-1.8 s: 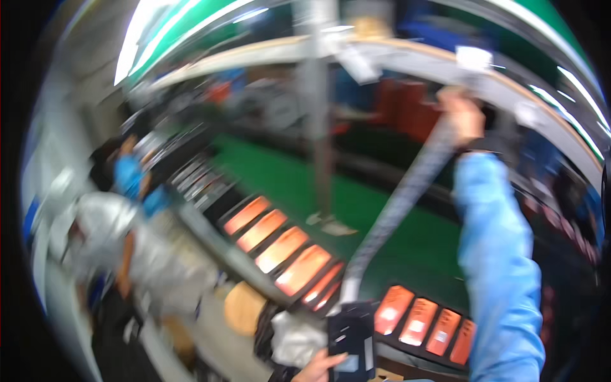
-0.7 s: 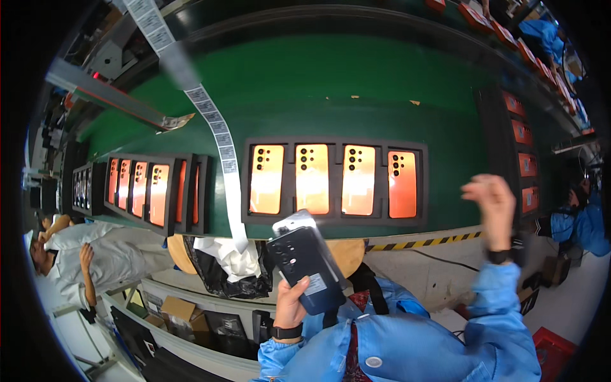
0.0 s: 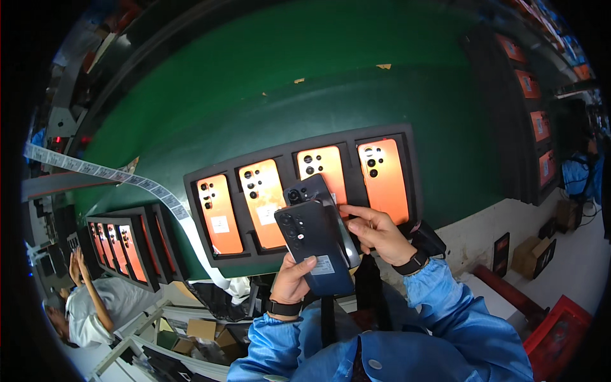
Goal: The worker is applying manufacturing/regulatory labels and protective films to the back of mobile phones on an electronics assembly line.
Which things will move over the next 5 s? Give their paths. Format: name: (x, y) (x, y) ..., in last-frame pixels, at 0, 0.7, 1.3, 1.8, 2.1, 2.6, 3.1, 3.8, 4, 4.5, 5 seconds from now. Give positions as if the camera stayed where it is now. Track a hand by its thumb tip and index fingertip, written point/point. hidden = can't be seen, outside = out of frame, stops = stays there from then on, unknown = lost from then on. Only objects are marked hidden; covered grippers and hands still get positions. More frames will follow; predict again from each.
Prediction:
dark gray phone with a small dot sticker: (314, 248) (343, 218) (431, 163) (429, 154) (448, 147) stops
glossy dark gray phone: (322, 201) (441, 174) (458, 170) (460, 168) (460, 168) (460, 168) (465, 156) (469, 151) stops
small white printed label: (321, 265) (349, 236) (440, 173) (433, 164) (453, 162) stops
small metal blade: (369, 223) (475, 186) (480, 185) (480, 190) (480, 205) (487, 205) (480, 202) (491, 126) (486, 131) (471, 146) (455, 163)
clear protective film: hidden (441, 174) (458, 170) (460, 168) (460, 168) (460, 168) (463, 157) (479, 128) stops
white barcode sticker sheet: hidden hidden hidden (418, 146) (432, 145) (432, 145) (432, 145) hidden hidden hidden hidden
left hand: (314, 258)/(317, 243) (343, 230)/(344, 217) (437, 165)/(435, 158) (428, 160)/(407, 129) (437, 173)/(447, 143) (447, 207)/(448, 206) (464, 164)/(460, 165) (448, 178)/(462, 128) (450, 178)/(465, 131) (447, 175)/(463, 138) (422, 183)/(429, 158)
right hand: (352, 222)/(340, 211) (456, 181)/(448, 180) (470, 178)/(470, 172) (473, 193)/(482, 182) (476, 204)/(484, 193) (481, 203)/(486, 194) (465, 199)/(477, 177) (490, 128)/(491, 125) (484, 110)/(487, 109) (509, 127)/(506, 127) (459, 168)/(462, 165)

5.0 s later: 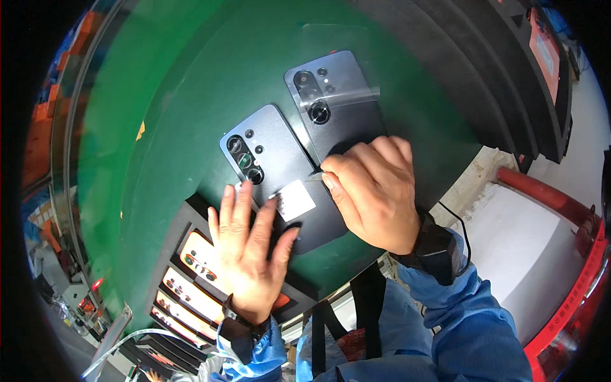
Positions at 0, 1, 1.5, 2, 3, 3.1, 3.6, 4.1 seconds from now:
small white printed label: (293, 201) (293, 201) (293, 201) (300, 199) (289, 203) (289, 204) (286, 206) (390, 212)
small metal blade: (316, 177) (309, 177) (309, 179) hidden hidden hidden (312, 219) (466, 200)
left hand: (288, 233)/(267, 201) (300, 234)/(285, 207) (300, 233)/(285, 206) (304, 218)/(292, 175) (304, 222)/(283, 176) (303, 225)/(281, 174) (301, 227)/(268, 168) (299, 232)/(262, 169)
right hand: (333, 177)/(335, 168) (328, 177)/(327, 171) (329, 179)/(330, 174) (327, 199)/(328, 194) (311, 197)/(310, 189) (311, 196)/(310, 188) (306, 208)/(303, 195) (391, 194)/(394, 174)

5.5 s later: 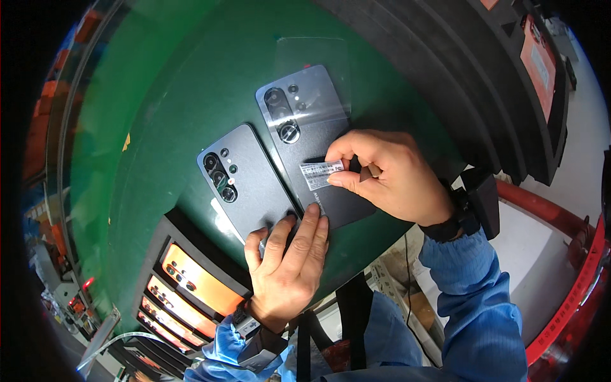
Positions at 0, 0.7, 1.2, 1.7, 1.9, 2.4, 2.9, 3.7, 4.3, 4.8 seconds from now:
small metal blade: (366, 173) (370, 167) (370, 166) (368, 165) (368, 165) (369, 164) (370, 163) (352, 158) (337, 162) (336, 158)
right hand: (334, 178)/(334, 158) (336, 179)/(337, 160) (340, 177)/(341, 159) (339, 178)/(341, 158) (339, 176)/(341, 157) (335, 174)/(337, 160) (340, 165)/(342, 155) (333, 160)/(342, 155) (326, 167)/(340, 154) (333, 159)/(341, 154)

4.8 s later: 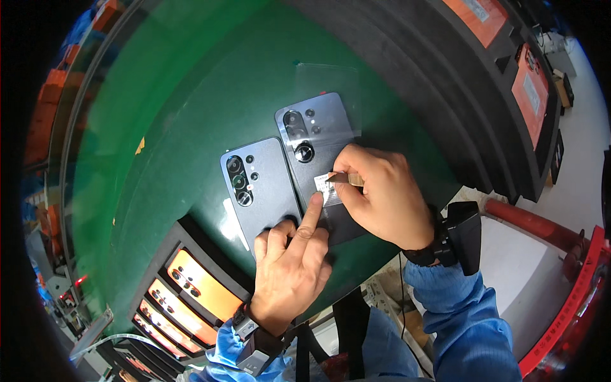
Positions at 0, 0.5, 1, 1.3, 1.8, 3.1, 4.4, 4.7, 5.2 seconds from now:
small metal blade: (345, 179) (350, 174) (351, 189) (357, 187) (348, 189) (370, 182) (364, 193) (362, 180) hidden
left hand: (318, 262)/(321, 236) (316, 263)/(320, 238) (324, 256)/(325, 248) (326, 259)/(325, 253) (328, 259)/(326, 254) (328, 259)/(327, 252) (329, 255)/(334, 236) (335, 254)/(334, 238) (335, 252)/(337, 232)
right hand: (342, 179)/(349, 175) (336, 175)/(345, 171) (343, 190)/(352, 175) (350, 186)/(351, 175) (356, 182)/(354, 176) (345, 184)/(349, 175) (339, 190)/(351, 177) (339, 182)/(364, 154) (344, 169)/(374, 129)

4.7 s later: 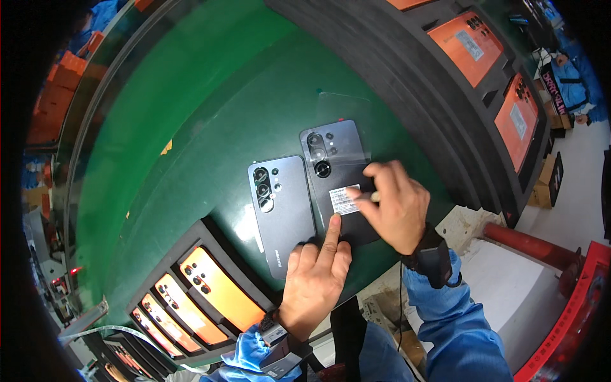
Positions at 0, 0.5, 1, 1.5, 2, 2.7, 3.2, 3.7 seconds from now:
dark gray phone with a small dot sticker: (284, 216) (284, 216) (284, 216) (291, 214) (289, 187) (137, 350) (132, 374) (140, 360)
white barcode sticker sheet: (254, 226) (254, 226) (254, 226) (254, 226) (254, 226) (301, 157) (309, 136) (304, 139)
left hand: (339, 261)/(339, 247) (340, 259)/(343, 241) (331, 263)/(342, 239) (325, 268)/(274, 237) (323, 234)/(268, 202) (174, 379)/(142, 360) (142, 371)/(137, 381) (149, 359)/(145, 370)
right hand: (347, 197)/(370, 174) (352, 187)/(380, 153) (383, 160)/(378, 137) (362, 199)/(352, 196) (338, 187)/(334, 183) (325, 166)/(329, 137) (334, 133)/(336, 106) (337, 134)/(333, 110)

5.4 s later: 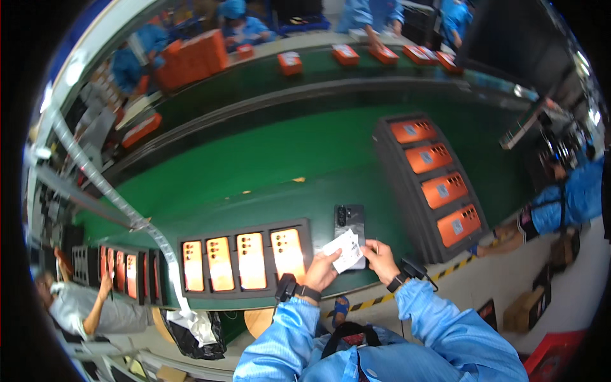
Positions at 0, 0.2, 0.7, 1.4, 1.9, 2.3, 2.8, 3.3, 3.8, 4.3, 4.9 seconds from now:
glossy dark gray phone: (349, 229) (283, 249) (218, 302) (124, 372) hidden hidden hidden (147, 372) (343, 347) (544, 317) (552, 308)
small white printed label: hidden hidden hidden hidden hidden hidden hidden (179, 381) (344, 347) (525, 325) (537, 311)
clear protective film: (349, 227) hidden hidden hidden hidden hidden hidden hidden (343, 346) (544, 317) (552, 308)
white barcode sticker sheet: (344, 251) (295, 266) hidden hidden hidden hidden hidden outside (302, 377) (530, 325) (548, 296)
long strip of labels: (115, 199) (115, 199) (115, 199) (115, 199) (115, 199) (132, 164) (134, 167) (133, 222) (133, 222) hidden hidden
left hand: (339, 250)/(343, 243) (283, 283)/(282, 270) (203, 296)/(202, 283) outside outside outside outside outside (286, 374)/(293, 353) (521, 318)/(521, 315) (538, 305)/(535, 309)
right hand: (361, 248)/(359, 246) (354, 242)/(353, 234) (569, 293)/(562, 307) (96, 87)/(96, 81) (84, 146)/(89, 138) (78, 97)/(82, 93) (73, 90)/(88, 80) (65, 187)/(78, 180) (368, 331)/(351, 313) (542, 309)/(539, 301) (542, 317)/(538, 310)

